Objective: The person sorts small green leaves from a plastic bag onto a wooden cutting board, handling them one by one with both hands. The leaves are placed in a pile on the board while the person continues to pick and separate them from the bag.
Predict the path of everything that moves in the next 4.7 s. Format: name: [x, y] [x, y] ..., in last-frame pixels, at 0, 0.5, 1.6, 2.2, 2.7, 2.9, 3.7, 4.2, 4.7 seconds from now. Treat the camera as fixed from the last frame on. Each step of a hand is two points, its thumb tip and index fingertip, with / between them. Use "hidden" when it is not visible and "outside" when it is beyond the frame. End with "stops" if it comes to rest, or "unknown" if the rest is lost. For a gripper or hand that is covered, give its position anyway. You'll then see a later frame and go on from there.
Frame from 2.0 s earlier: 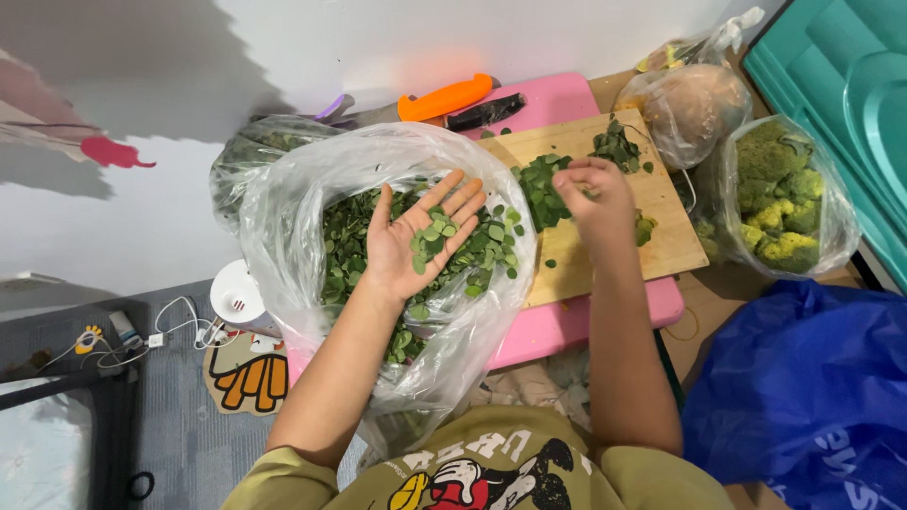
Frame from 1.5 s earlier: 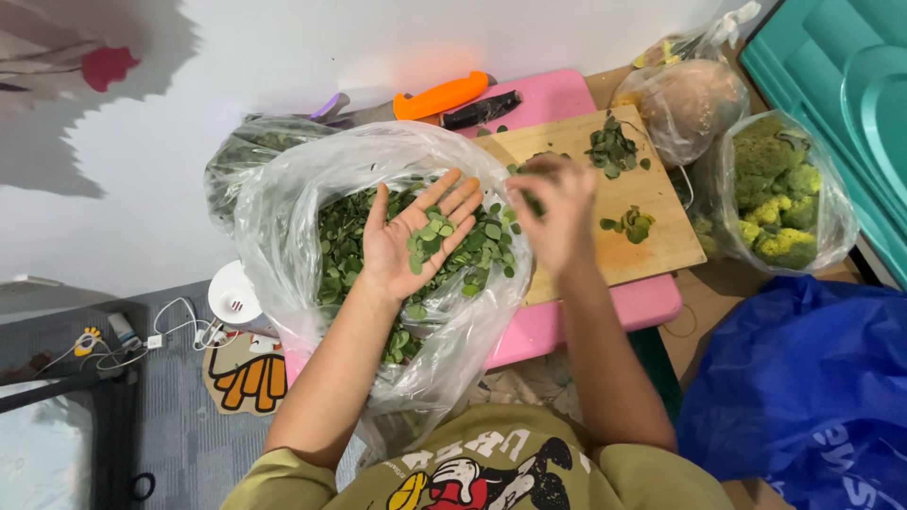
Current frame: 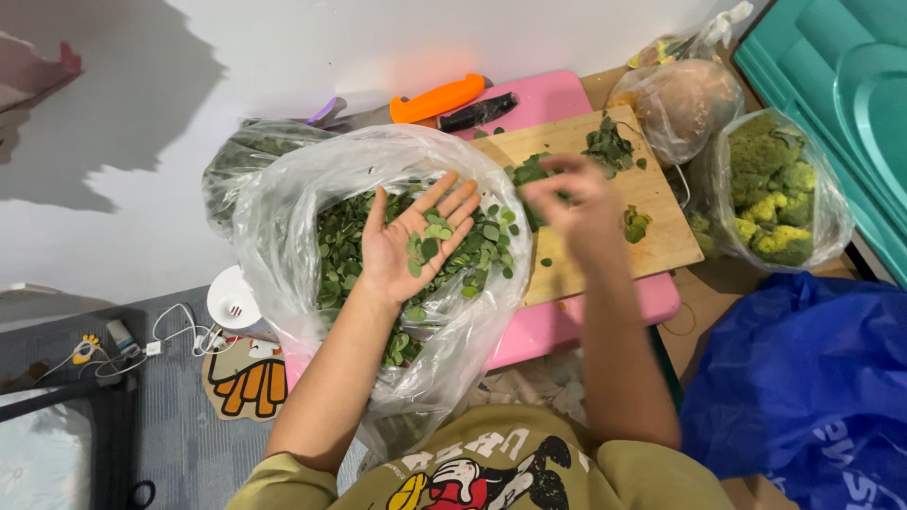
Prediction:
right hand: [528, 194]/[532, 191] [659, 198]/[666, 190] [436, 254]/[437, 238] [540, 182]/[543, 175] [473, 222]/[473, 211] [437, 253]/[433, 233] [461, 229]/[458, 219] [542, 191]/[551, 174] [444, 257]/[443, 245]

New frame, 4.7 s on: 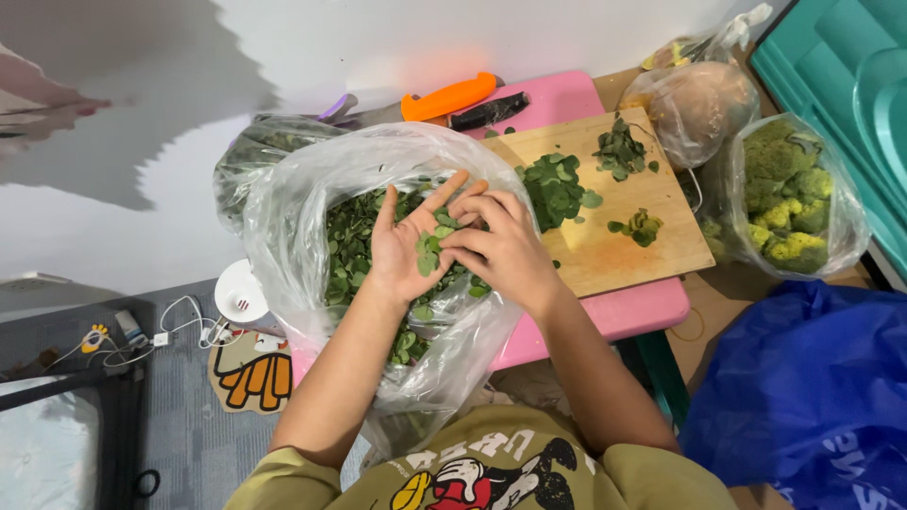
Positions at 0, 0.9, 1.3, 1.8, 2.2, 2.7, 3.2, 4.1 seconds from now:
right hand: [448, 256]/[447, 243] [561, 176]/[569, 173] [590, 181]/[583, 168] [458, 244]/[457, 227] [455, 244]/[457, 234] [556, 178]/[560, 172] [475, 235]/[474, 219] [474, 218]/[471, 215]

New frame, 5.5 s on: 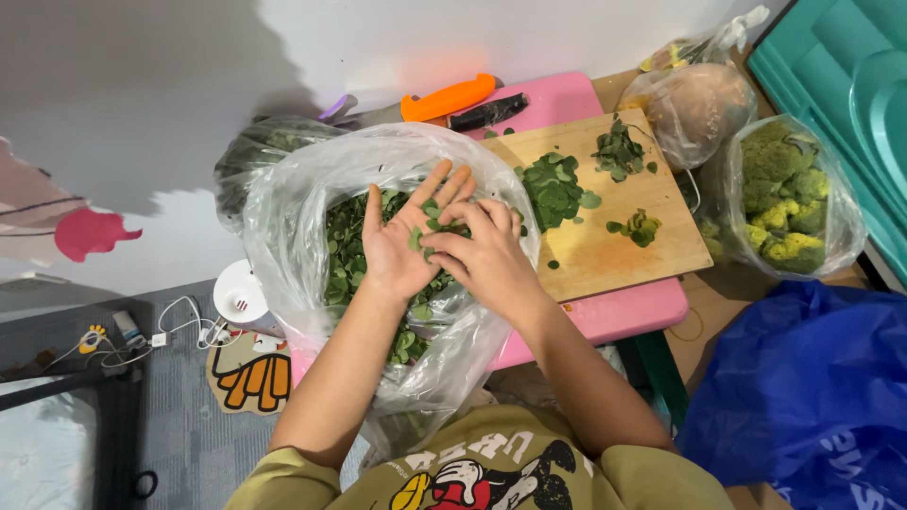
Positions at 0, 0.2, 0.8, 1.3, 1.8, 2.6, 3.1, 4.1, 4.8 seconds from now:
right hand: [435, 263]/[429, 248] [442, 259]/[442, 250] [631, 151]/[633, 131] [480, 220]/[493, 213] [458, 241]/[457, 230] [479, 222]/[474, 224] [648, 223]/[649, 217] [467, 236]/[464, 224] [640, 224]/[641, 202]

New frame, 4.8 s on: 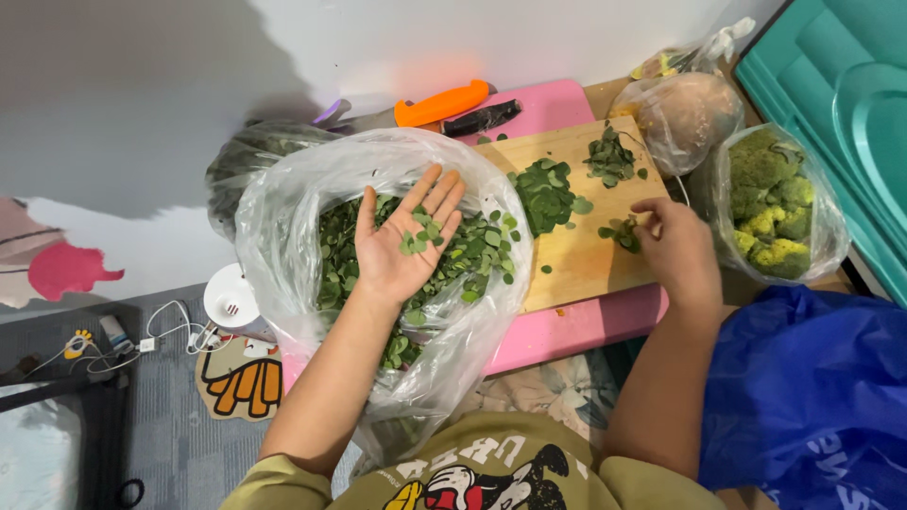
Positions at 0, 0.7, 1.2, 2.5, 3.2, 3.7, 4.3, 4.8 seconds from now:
right hand: [637, 230]/[638, 207] [458, 239]/[450, 226] [535, 184]/[537, 175] [457, 253]/[458, 243] [539, 200]/[541, 174] [447, 253]/[449, 238] [467, 237]/[468, 228] [520, 197]/[524, 183]

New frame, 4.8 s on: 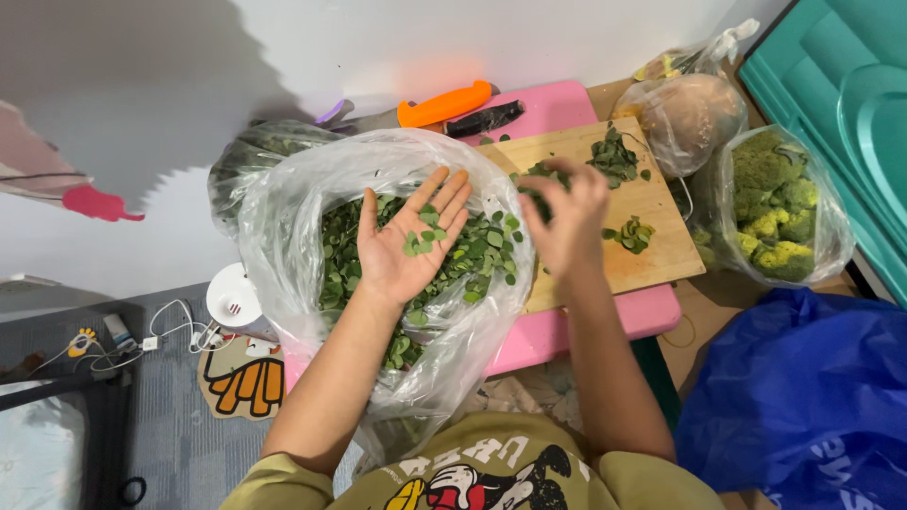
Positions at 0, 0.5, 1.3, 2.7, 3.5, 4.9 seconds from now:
right hand: [521, 199]/[525, 185] [451, 247]/[456, 236] [457, 248]/[460, 237] [446, 255]/[442, 237] [546, 191]/[552, 183] [482, 224]/[485, 218]

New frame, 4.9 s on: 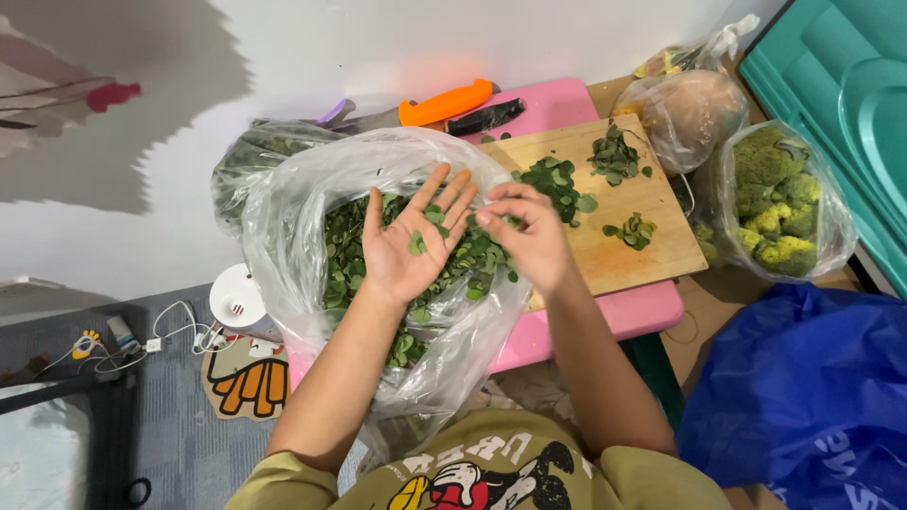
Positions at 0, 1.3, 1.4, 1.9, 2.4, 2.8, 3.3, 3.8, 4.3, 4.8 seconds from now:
right hand: [481, 223]/[484, 216] [429, 261]/[432, 247] [431, 257]/[432, 246] [473, 226]/[476, 218] [557, 197]/[559, 190] [525, 202]/[523, 191] [432, 266]/[435, 251] [510, 215]/[514, 203] [560, 194]/[556, 185] [423, 264]/[429, 254]

